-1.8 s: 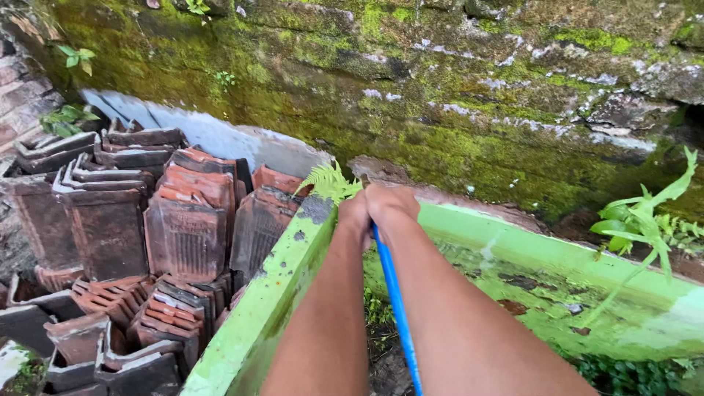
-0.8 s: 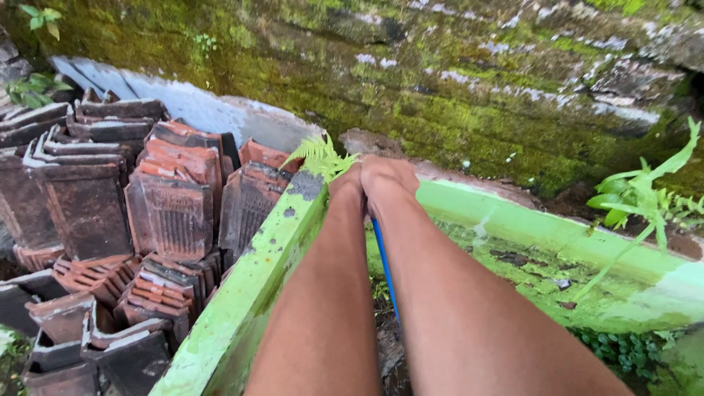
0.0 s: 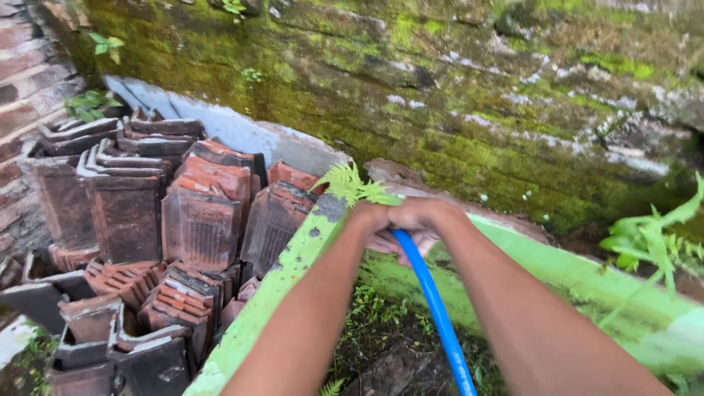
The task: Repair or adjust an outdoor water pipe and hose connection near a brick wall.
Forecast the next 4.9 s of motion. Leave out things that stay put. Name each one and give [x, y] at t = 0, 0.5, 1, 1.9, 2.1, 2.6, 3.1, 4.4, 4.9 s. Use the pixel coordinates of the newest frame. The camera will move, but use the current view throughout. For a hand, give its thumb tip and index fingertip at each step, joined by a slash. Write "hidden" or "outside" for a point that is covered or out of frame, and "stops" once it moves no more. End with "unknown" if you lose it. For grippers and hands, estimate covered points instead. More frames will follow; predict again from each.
blue garden hose with nozzle: [431, 297] [434, 281] [417, 298] [535, 213] [581, 224] [540, 365] [606, 374] outside outside
left hand: [404, 218]/[399, 234] [407, 191]/[396, 198] [390, 217]/[384, 219] [477, 250]/[474, 238] [517, 244]/[499, 241] [499, 258]/[541, 245] [644, 244]/[598, 194] outside outside
right hand: [395, 224]/[396, 243] [410, 209]/[410, 216] [396, 220]/[401, 234] [512, 212]/[532, 222] [565, 223]/[567, 232] [613, 247]/[600, 256] [631, 243]/[623, 262] outside outside

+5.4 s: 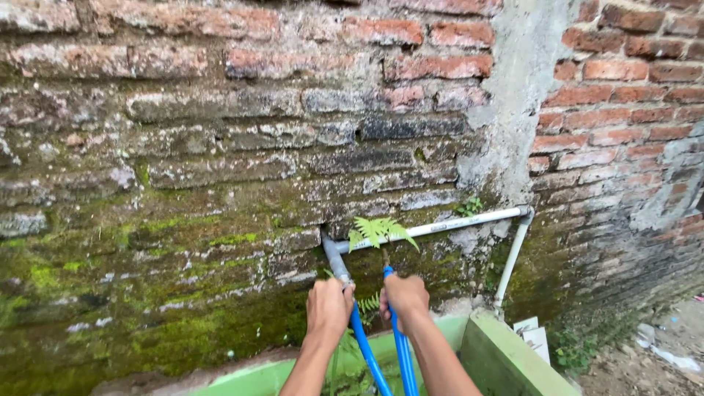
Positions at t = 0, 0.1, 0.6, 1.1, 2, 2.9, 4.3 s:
left hand: [351, 286]/[342, 292] [352, 289]/[343, 295] [350, 289]/[341, 298] [352, 288]/[343, 298] [350, 297]/[347, 293] [350, 296]/[350, 288] [385, 259]/[392, 270]
right hand: [389, 277]/[385, 294] [387, 276]/[384, 293] [384, 276]/[380, 290] [382, 279]/[378, 293] [382, 281]/[378, 275] [386, 270]/[380, 265] [390, 268]/[388, 283]

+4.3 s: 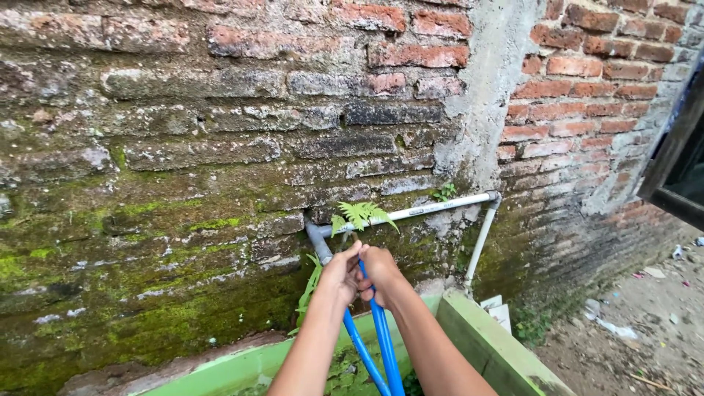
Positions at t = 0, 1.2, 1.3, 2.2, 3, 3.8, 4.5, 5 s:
blue garden hose with nozzle: [382, 328] [387, 322] [387, 323] [380, 328] [380, 340] [449, 313] [460, 313] [463, 312]
grey tap handle: hidden [329, 270] [329, 270] [327, 267] [324, 265] [335, 257] stops
left hand: [358, 240]/[366, 250] [365, 237]/[369, 256] [363, 238]/[367, 255] [333, 272]/[327, 264] [330, 269]/[326, 265] [450, 256]/[454, 272] [460, 264]/[454, 244] [438, 265]/[450, 251]
right hand: [363, 248]/[362, 262] [371, 247]/[370, 257] [370, 248]/[368, 256] [365, 260]/[362, 262] [365, 265]/[364, 271] [450, 238]/[446, 237] [455, 232]/[449, 232] [456, 231]/[451, 235]

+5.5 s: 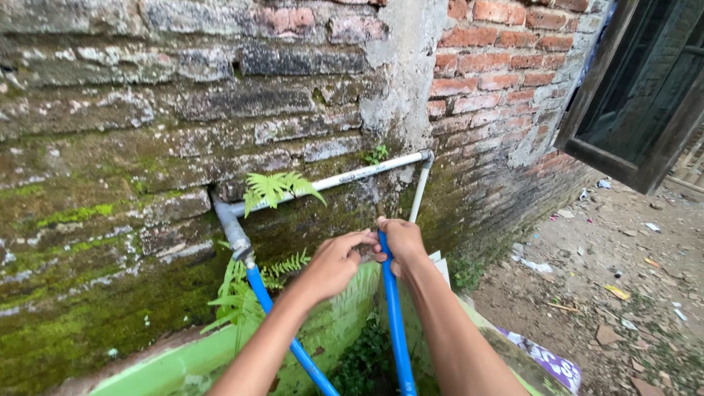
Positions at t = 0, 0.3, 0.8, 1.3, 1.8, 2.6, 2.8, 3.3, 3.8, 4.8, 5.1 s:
blue garden hose with nozzle: [394, 308] [399, 328] [427, 368] [419, 377] [419, 380] [458, 372] [459, 383] outside outside outside outside
left hand: [355, 255]/[374, 242] [347, 277]/[361, 270] [368, 293]/[374, 281] [369, 314]/[366, 300] [352, 353]/[340, 354] [389, 317]/[384, 296] [362, 336]/[357, 311] [346, 369]/[347, 338] [337, 351]/[350, 324] [344, 347]/[348, 317] [349, 351]/[356, 326]
right hand: [380, 218]/[379, 225] [365, 247]/[368, 250] [393, 303]/[395, 307] [393, 307]/[394, 313] [389, 317]/[392, 329] [407, 297]/[418, 310] [413, 306]/[421, 316] [410, 314]/[413, 314] [415, 313]/[416, 311] [422, 321]/[425, 328] [431, 329]/[436, 334]

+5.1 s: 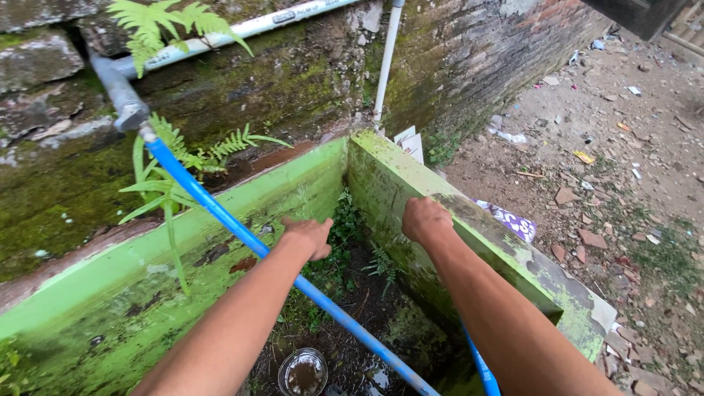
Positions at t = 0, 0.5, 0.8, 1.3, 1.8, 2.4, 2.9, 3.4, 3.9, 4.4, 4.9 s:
blue garden hose with nozzle: [479, 361] [470, 343] [465, 335] [455, 348] [444, 352] [456, 384] [460, 377] [466, 349] [455, 354] [465, 379] outside
left hand: [320, 248]/[328, 221] [321, 255]/[325, 228] [331, 256]/[330, 229] [405, 197]/[402, 213] [404, 200]/[398, 207] [401, 205]/[389, 222] [402, 212]/[385, 218] [410, 210]/[401, 229] [371, 210]/[359, 210] [290, 263]/[291, 251] [273, 269]/[282, 247]
right hand: [413, 219]/[418, 224] [418, 219]/[424, 227] [413, 218]/[419, 229] [395, 235]/[402, 228] [373, 228]/[391, 217] [375, 234]/[390, 226] [393, 231]/[401, 230] [403, 229]/[411, 224] [376, 233]/[374, 224] [362, 230]/[363, 221] [342, 246]/[345, 239]

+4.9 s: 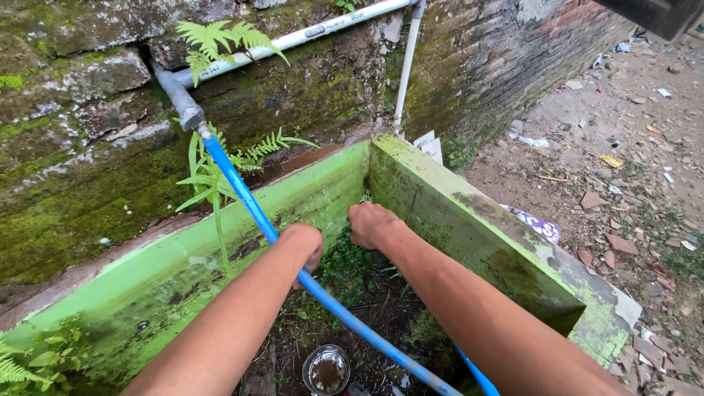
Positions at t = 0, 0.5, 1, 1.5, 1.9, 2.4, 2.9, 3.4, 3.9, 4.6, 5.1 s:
blue garden hose with nozzle: [475, 372] [473, 337] [482, 346] [418, 247] [388, 229] [347, 224] [336, 197] [288, 197] [231, 209] [307, 134] [300, 147]
left hand: [295, 257]/[302, 237] [318, 229]/[331, 204] [342, 173]/[353, 148] [366, 137]/[370, 142] [329, 111]/[340, 119] [279, 59]/[292, 96] [262, 80]/[280, 119] [207, 85]/[226, 142] [127, 85]/[180, 152] outside/[217, 16] outside
right hand: [359, 233]/[362, 228] [384, 186]/[394, 186] [387, 165]/[395, 164] [370, 141]/[377, 155] [338, 121]/[336, 135] [276, 96]/[281, 121] [247, 87]/[276, 123] [199, 128]/[209, 153] [143, 147]/[152, 171] [230, 21]/[246, 51] [243, 37]/[233, 16]

